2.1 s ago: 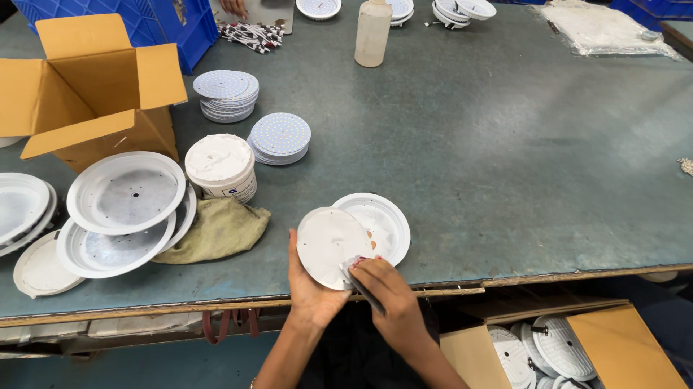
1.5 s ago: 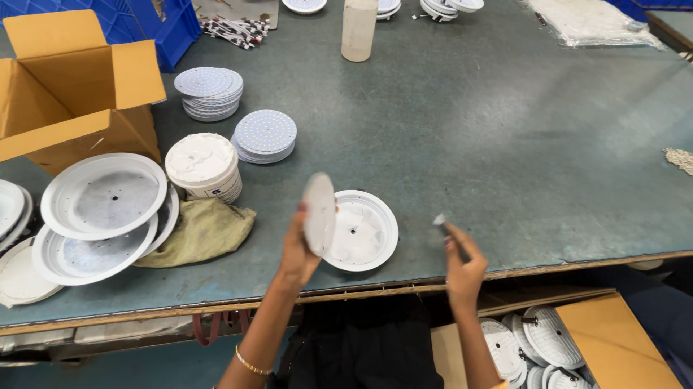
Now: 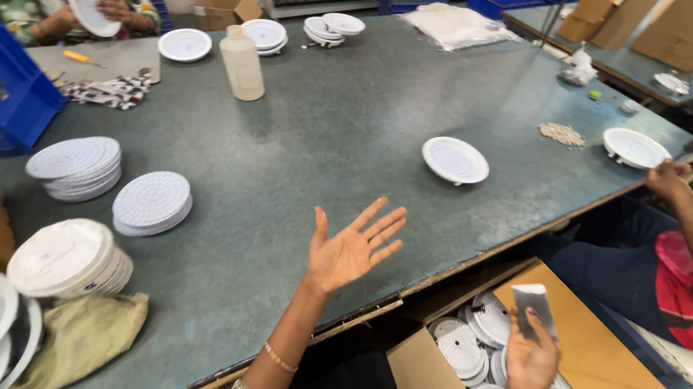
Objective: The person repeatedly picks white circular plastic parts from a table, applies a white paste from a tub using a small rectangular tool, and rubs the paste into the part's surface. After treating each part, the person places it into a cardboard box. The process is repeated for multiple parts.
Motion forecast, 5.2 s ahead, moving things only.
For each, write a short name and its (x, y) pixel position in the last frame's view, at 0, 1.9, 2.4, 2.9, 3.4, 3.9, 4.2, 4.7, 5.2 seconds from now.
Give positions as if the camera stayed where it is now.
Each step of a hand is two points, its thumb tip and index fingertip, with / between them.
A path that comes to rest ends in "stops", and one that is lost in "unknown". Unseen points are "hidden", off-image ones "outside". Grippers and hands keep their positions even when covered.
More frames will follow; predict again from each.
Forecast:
small rectangular metal scraper: (534, 310) outside outside outside (439, 350) (271, 284) (250, 285) (247, 288) (240, 291)
cardboard box of lamp housings: (504, 335) (504, 335) (504, 335) (504, 335) (504, 335) outside (522, 380) (501, 374) (501, 374)
right hand: (531, 316)/(537, 305) outside outside outside (446, 364)/(448, 346) outside (680, 367)/(681, 357) (535, 364)/(565, 360) (553, 367)/(559, 372)

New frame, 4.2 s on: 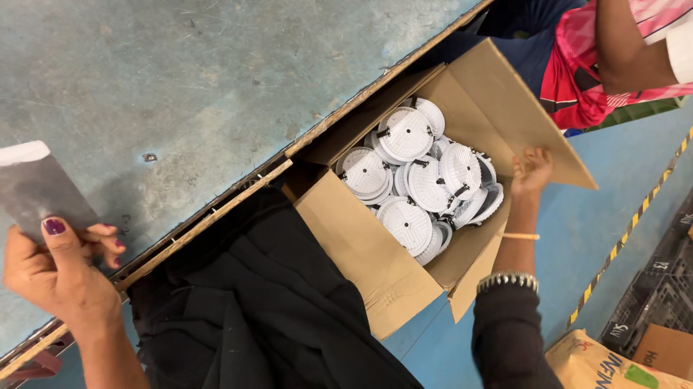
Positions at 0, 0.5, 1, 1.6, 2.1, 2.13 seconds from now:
small rectangular metal scraper: (41, 192) (42, 196) (36, 201) (59, 182) outside outside
cardboard box of lamp housings: (422, 192) (402, 202) stops
white round housing with black clips: hidden hidden hidden (453, 175) (232, 94) (214, 86)
left hand: (53, 224)/(75, 241) (55, 228)/(75, 242) (55, 237)/(68, 239) (75, 211)/(98, 222) outside/(24, 233) outside/(30, 230)
right hand: (541, 148)/(543, 139) (432, 170)/(455, 160) (445, 168)/(449, 170) (461, 186)/(491, 161) (329, 48)/(318, 37) (312, 40)/(302, 29)

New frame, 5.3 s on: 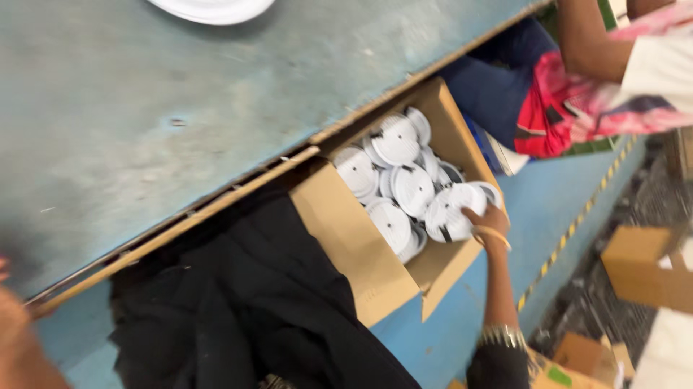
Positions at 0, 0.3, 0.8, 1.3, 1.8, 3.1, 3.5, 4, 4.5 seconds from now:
small rectangular metal scraper: hidden outside outside outside outside (235, 126) (241, 143) (213, 127) (216, 126)
white round housing with black clips: (455, 212) (434, 182) (91, 8) (118, 43) (122, 179) (137, 171) (133, 182) (130, 184) (129, 177)
white round housing with black clips: (484, 199) (480, 158) outside outside stops
left hand: outside outside outside/(23, 176) outside/(15, 172) outside/(21, 226) outside/(42, 127) outside/(31, 141) outside/(24, 151) (25, 153)/(29, 143)
right hand: (461, 209)/(478, 206) (473, 199)/(469, 183) outside (144, 29)/outside (121, 257)/(102, 237) (244, 143)/(225, 114) (247, 156)/(228, 123) (229, 136)/(211, 126) (230, 132)/(211, 121)

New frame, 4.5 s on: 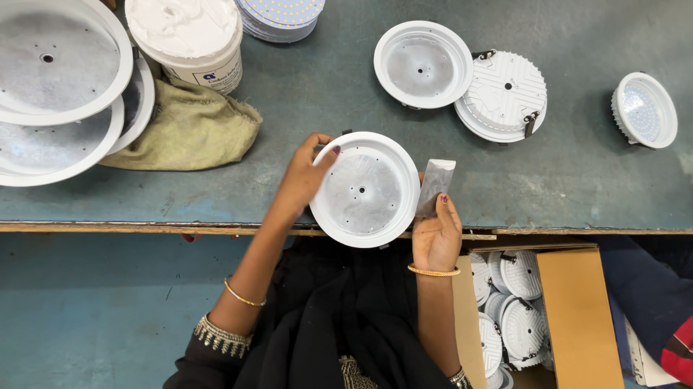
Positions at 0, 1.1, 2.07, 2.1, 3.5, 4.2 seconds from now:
white round housing with black clips: (364, 189) (362, 190) (354, 174) (342, 168) outside outside
white round housing with black clips: (423, 65) (423, 65) (423, 65) (423, 65) (423, 65) (376, 169)
left hand: (339, 152)/(337, 147) (360, 247)/(329, 168) (293, 180)/(287, 163) (278, 179)/(274, 159) (393, 99)/(368, 89) (337, 139)/(331, 133)
right hand: (443, 196)/(433, 184) (439, 206)/(434, 201) (447, 188)/(436, 175) (448, 187)/(437, 173) (432, 195)/(419, 183) (445, 205)/(431, 202)

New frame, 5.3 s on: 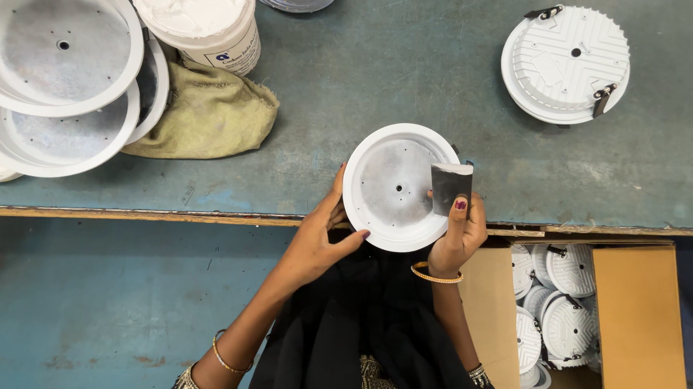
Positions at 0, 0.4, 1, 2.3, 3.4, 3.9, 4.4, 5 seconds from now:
small rectangular metal scraper: (452, 189) (452, 189) (448, 189) (484, 156) (472, 173) (571, 229) (543, 204) (524, 198)
white round housing with black clips: (567, 62) (567, 62) (567, 62) (567, 62) (567, 62) (533, 57) (446, 92) (421, 204)
white round housing with black clips: (402, 187) (404, 187) (401, 185) outside outside stops
left hand: (367, 235)/(345, 163) (366, 233)/(351, 159) (363, 229)/(350, 157) outside (447, 77)/(467, 17) (508, 99)/(550, 63) (436, 50)/(436, 30) (356, 162)/(387, 155)
right hand: (463, 200)/(447, 192) (463, 199)/(447, 194) (459, 201)/(441, 193) (491, 168)/(482, 152) (482, 187)/(472, 182) (577, 241)/(569, 229) (551, 217)/(543, 210) (528, 209)/(505, 174)

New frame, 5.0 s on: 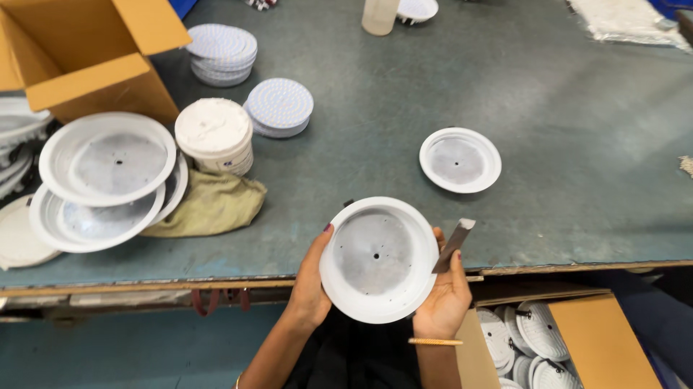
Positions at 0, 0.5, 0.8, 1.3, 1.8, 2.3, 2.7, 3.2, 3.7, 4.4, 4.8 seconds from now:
small rectangular metal scraper: (454, 245) (457, 247) (458, 250) (458, 248) (441, 247) (308, 122) (237, 124) (238, 116) (238, 117) (338, 162) (334, 196)
white round housing with black clips: (379, 259) (380, 265) (379, 266) (374, 268) (362, 268) (335, 198) (339, 207) (339, 206) (338, 204) (331, 207) (330, 208)
left hand: (325, 231)/(349, 227) (314, 233)/(358, 234) (316, 234)/(352, 233) (313, 235)/(347, 234) (309, 236)/(339, 235) (304, 194)/(316, 187) (309, 199)/(323, 193) (308, 197)/(324, 190) (308, 195)/(324, 189) (291, 185)/(315, 179) (288, 186)/(313, 181)
right hand: (459, 253)/(437, 230) (463, 257)/(441, 235) (464, 260)/(449, 240) (460, 261)/(451, 258) (447, 256)/(436, 251) (306, 125)/(309, 119) (242, 126)/(231, 121) (237, 120)/(228, 105) (236, 118)/(231, 96) (345, 169)/(336, 151) (343, 219)/(332, 197)

